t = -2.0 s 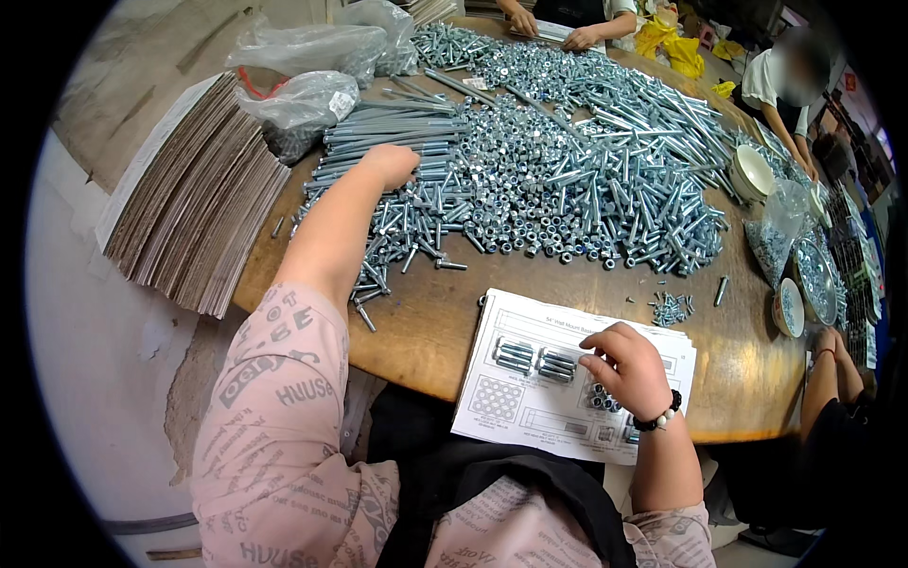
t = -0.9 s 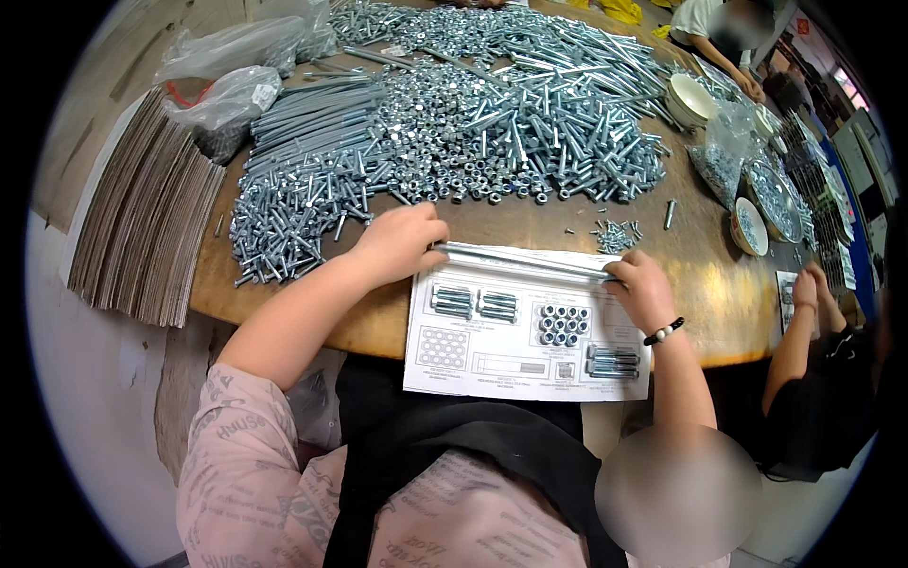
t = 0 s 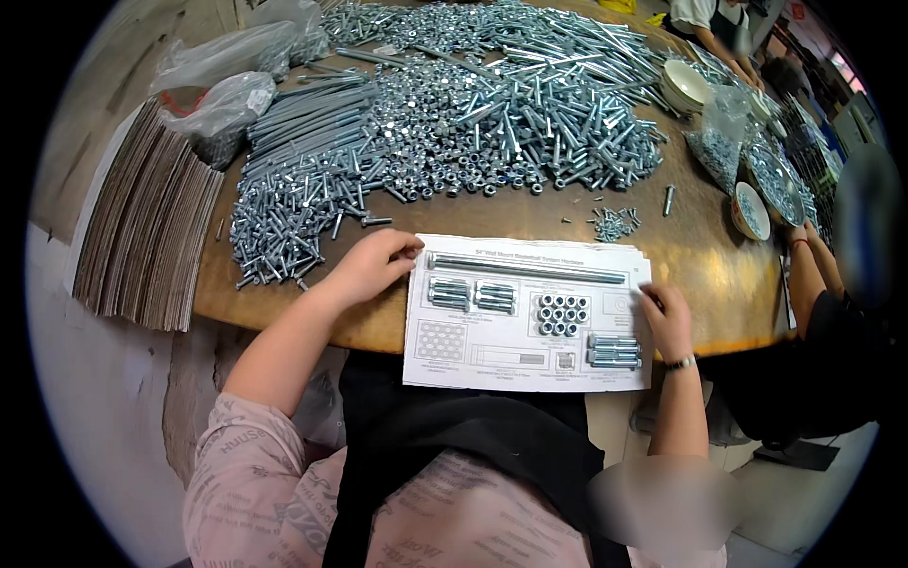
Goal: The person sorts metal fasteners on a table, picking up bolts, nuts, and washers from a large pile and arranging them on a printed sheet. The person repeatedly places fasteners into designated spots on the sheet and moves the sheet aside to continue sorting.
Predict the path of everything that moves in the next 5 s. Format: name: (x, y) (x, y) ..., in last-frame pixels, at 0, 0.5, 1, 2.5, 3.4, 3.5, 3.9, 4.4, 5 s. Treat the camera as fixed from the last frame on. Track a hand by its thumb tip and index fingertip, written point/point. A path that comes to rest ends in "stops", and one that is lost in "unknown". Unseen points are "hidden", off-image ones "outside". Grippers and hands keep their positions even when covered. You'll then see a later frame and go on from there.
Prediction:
printed hardware layout sheet: (528, 314) (535, 316) (634, 329) (720, 322) stops
pair of steel lock nuts: hidden hidden hidden hidden (466, 197) (466, 200) (476, 212) (478, 216) (537, 292)
pair of steel lock nuts: hidden hidden hidden hidden (497, 208) (495, 210) (495, 214) (495, 217) (580, 299)
left hand: (410, 266)/(419, 247) (411, 285)/(421, 268) (543, 303)/(549, 282) (459, 184)/(435, 148) (459, 207)/(460, 188) (462, 211)/(463, 192) (475, 226)/(478, 208) (477, 220)/(478, 210) (535, 301)/(539, 288)
right hand: (644, 302)/(645, 292) (658, 364)/(654, 351) (693, 381)/(685, 360) (749, 365)/(748, 353) (492, 225)/(509, 211) (491, 223)/(506, 210) (493, 226)/(492, 208) (495, 219)/(491, 213) (580, 309)/(577, 294)

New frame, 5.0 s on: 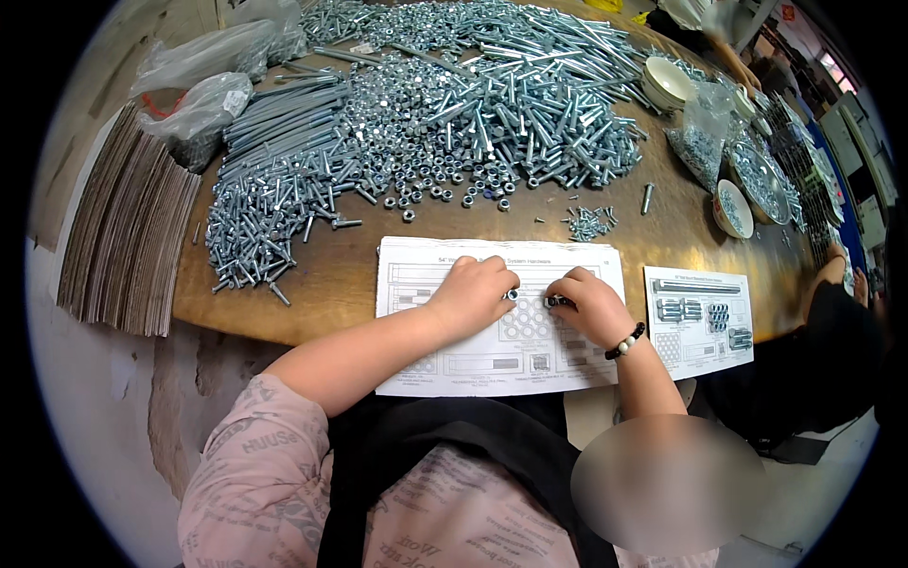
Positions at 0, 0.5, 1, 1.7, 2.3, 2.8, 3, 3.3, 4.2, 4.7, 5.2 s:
pair of steel lock nuts: hidden hidden (465, 199) (458, 208) (520, 325) stops
pair of steel lock nuts: hidden hidden (490, 206) (526, 219) (544, 321) stops
pair of steel lock nuts: hidden hidden hidden hidden hidden hidden hidden (488, 192) (490, 336) (529, 334) (523, 335)
pair of steel lock nuts: hidden hidden hidden hidden hidden hidden hidden (502, 195) (570, 338) (545, 329) (542, 333)
left hand: (508, 303)/(512, 289) (497, 279)/(510, 269) (458, 213)/(461, 189) (462, 222)/(460, 207) (519, 335)/(525, 299) (520, 319)/(523, 286) (489, 229)/(492, 205) (484, 200)/(492, 182) (486, 345)/(491, 328) (524, 346)/(532, 322) (475, 297)/(471, 277)
right hand: (555, 311)/(551, 295) (551, 297)/(546, 278) (496, 209)/(491, 197) (523, 230)/(522, 216) (544, 331)/(545, 297) (547, 320)/(545, 289) (543, 251)/(540, 230) (511, 200)/(505, 187) (567, 346)/(570, 332) (544, 341)/(552, 325) (576, 219)/(578, 206)

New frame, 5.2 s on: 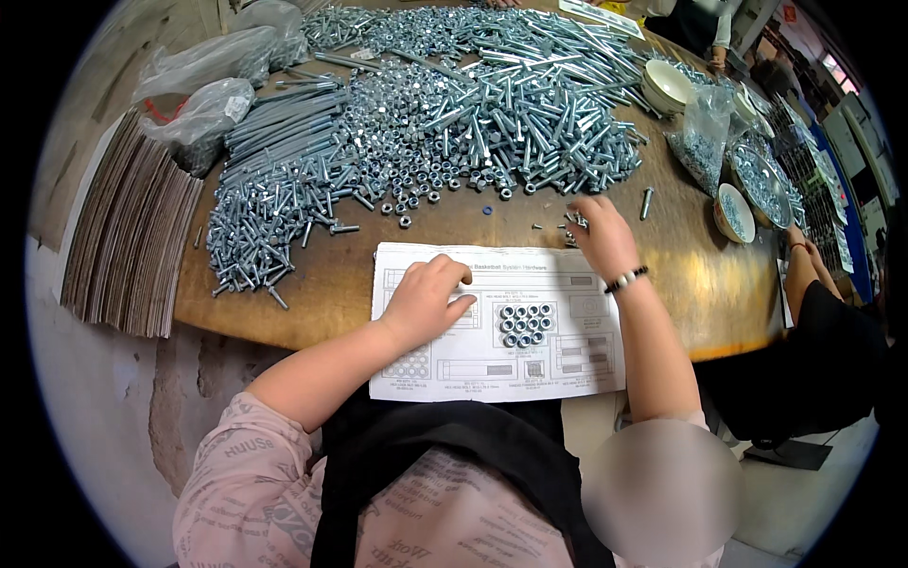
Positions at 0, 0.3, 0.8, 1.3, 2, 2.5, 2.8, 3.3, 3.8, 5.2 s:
pair of medium hex bolts: hidden hidden (489, 146) (466, 143) (597, 333) (595, 341) (599, 346) (578, 349) stops
pair of medium hex bolts: hidden (556, 164) (552, 169) (585, 179) (583, 367) (584, 362) (596, 362) (580, 363) stops
left hand: (467, 303)/(464, 283) (459, 235)/(462, 217) (476, 163)/(480, 162) (463, 149)/(468, 138) (578, 342)/(584, 332) (567, 363)/(575, 341) (568, 373)/(572, 347) (551, 340)/(558, 310) (518, 344)/(520, 301) (322, 112)/(323, 102)
right hand: (570, 224)/(572, 211) (559, 177)/(556, 174) (551, 185)/(551, 184) (590, 190)/(596, 180) (596, 376)/(602, 362) (588, 379)/(592, 359) (627, 350)/(623, 321) (598, 347)/(607, 328) (549, 345)/(555, 337) (453, 215)/(459, 213)

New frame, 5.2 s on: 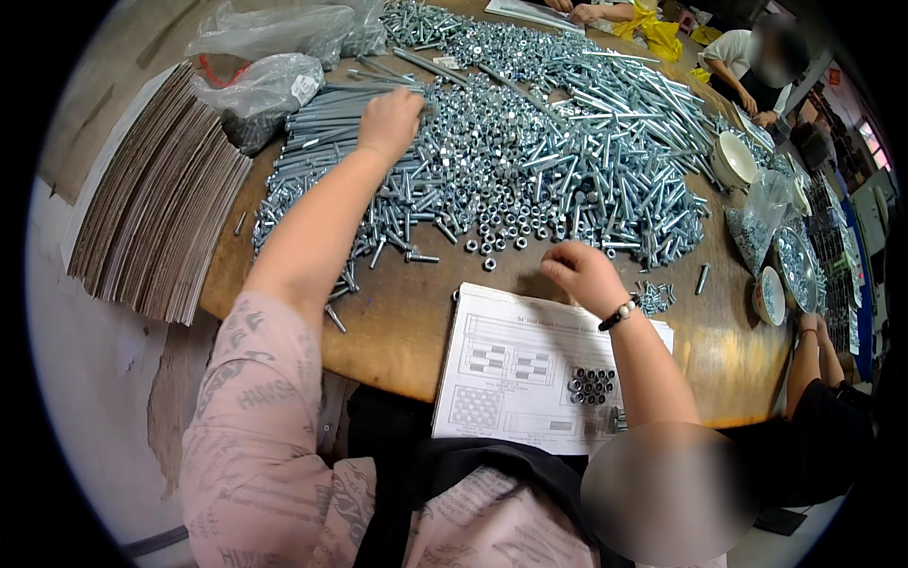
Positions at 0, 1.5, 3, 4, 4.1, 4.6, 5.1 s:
pair of long steel bolts: (376, 102) (557, 328) stops
few short hex bolts: hidden hidden (387, 241) (480, 365) (488, 357) stops
few short hex bolts: hidden hidden (472, 237) (500, 360) (501, 361) (492, 373) (501, 368)
left hand: (416, 119)/(419, 108) (467, 327)/(475, 308) (378, 254)/(380, 252) (476, 370)/(483, 345) (480, 369)/(490, 344) (475, 374)/(489, 347) (487, 374)/(498, 343)
right hand: (544, 267)/(547, 264) (650, 348)/(650, 339) (466, 248)/(471, 240) (505, 368)/(512, 356) (509, 363)/(510, 353) (502, 390)/(504, 374) (512, 374)/(522, 360)

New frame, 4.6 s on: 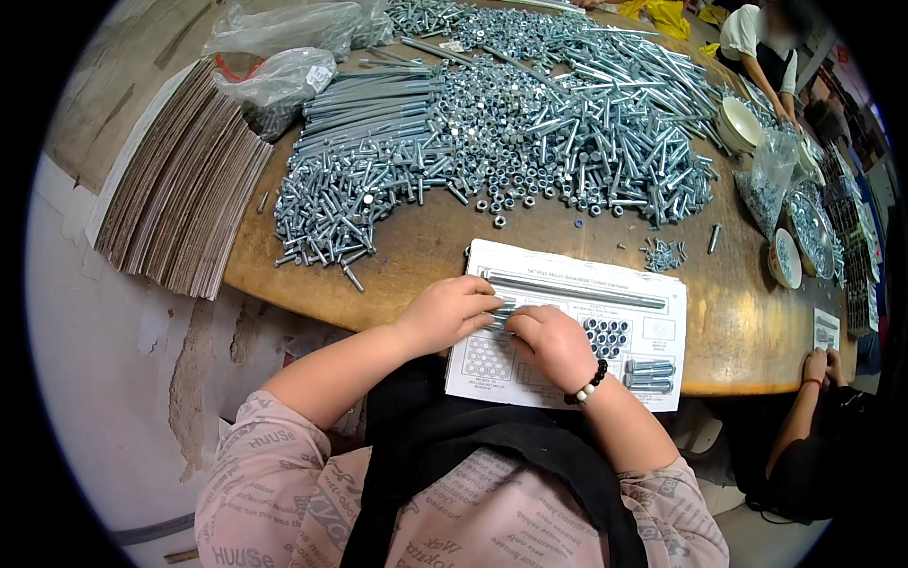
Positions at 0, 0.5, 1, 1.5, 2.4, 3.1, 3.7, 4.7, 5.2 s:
few short hex bolts: hidden hidden hidden (391, 175) (346, 160) (475, 251) (551, 325) (554, 322) (539, 322)
few short hex bolts: hidden hidden hidden (442, 183) (436, 177) (512, 249) (571, 311) (562, 317) (541, 311)
left hand: (485, 330)/(498, 301) (497, 329)/(507, 298) (399, 216)/(399, 196) (397, 178)/(394, 168) (365, 169)/(363, 163) (470, 262)/(471, 248) (537, 331)/(542, 313) (543, 335)/(549, 311) (497, 328)/(504, 298)
right hand: (512, 342)/(513, 326) (523, 329)/(532, 315) (485, 214)/(481, 210) (456, 198)/(457, 195) (434, 180)/(431, 177) (452, 221)/(457, 215) (585, 325)/(582, 310) (574, 330)/(574, 323) (547, 335)/(549, 308)

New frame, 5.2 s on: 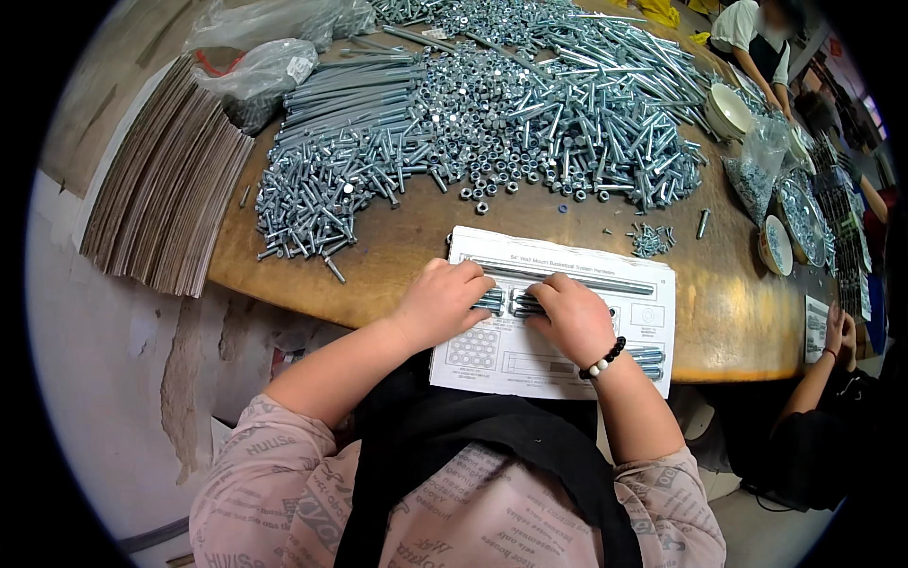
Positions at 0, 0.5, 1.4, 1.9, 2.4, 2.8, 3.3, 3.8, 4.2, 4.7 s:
printed hardware layout sheet: (555, 317) (557, 316) (582, 332) (679, 357) (721, 357) (731, 355) (742, 347) stops
few short hex bolts: (488, 298) (717, 331) stops
few short hex bolts: (485, 308) (717, 340) stops
few short hex bolts: (526, 310) (734, 342) stops
few short hex bolts: (528, 298) (735, 333) stops
pair of medium hex bolts: hidden hidden hidden hidden hidden hidden (583, 120) (579, 127) (587, 189) (639, 354)
pair of medium hex bolts: hidden hidden hidden hidden hidden hidden (619, 183) (614, 179) (649, 251) (677, 351)
left hand: (483, 316)/(489, 286) (458, 258)/(461, 238) (491, 257)/(506, 243) (621, 302)/(633, 278) (550, 224)/(560, 209) (557, 166)/(567, 146) (571, 130)/(579, 127) (559, 113)/(562, 109) (577, 198)/(586, 182) (621, 347)/(634, 339)
right hand: (534, 323)/(535, 295) (639, 334)/(647, 317) (687, 387)/(686, 369) (709, 400)/(703, 381) (746, 391)/(739, 372) (768, 390)/(765, 381) (618, 195)/(619, 193) (611, 193)/(613, 191) (657, 262)/(657, 252) (678, 357)/(684, 350)

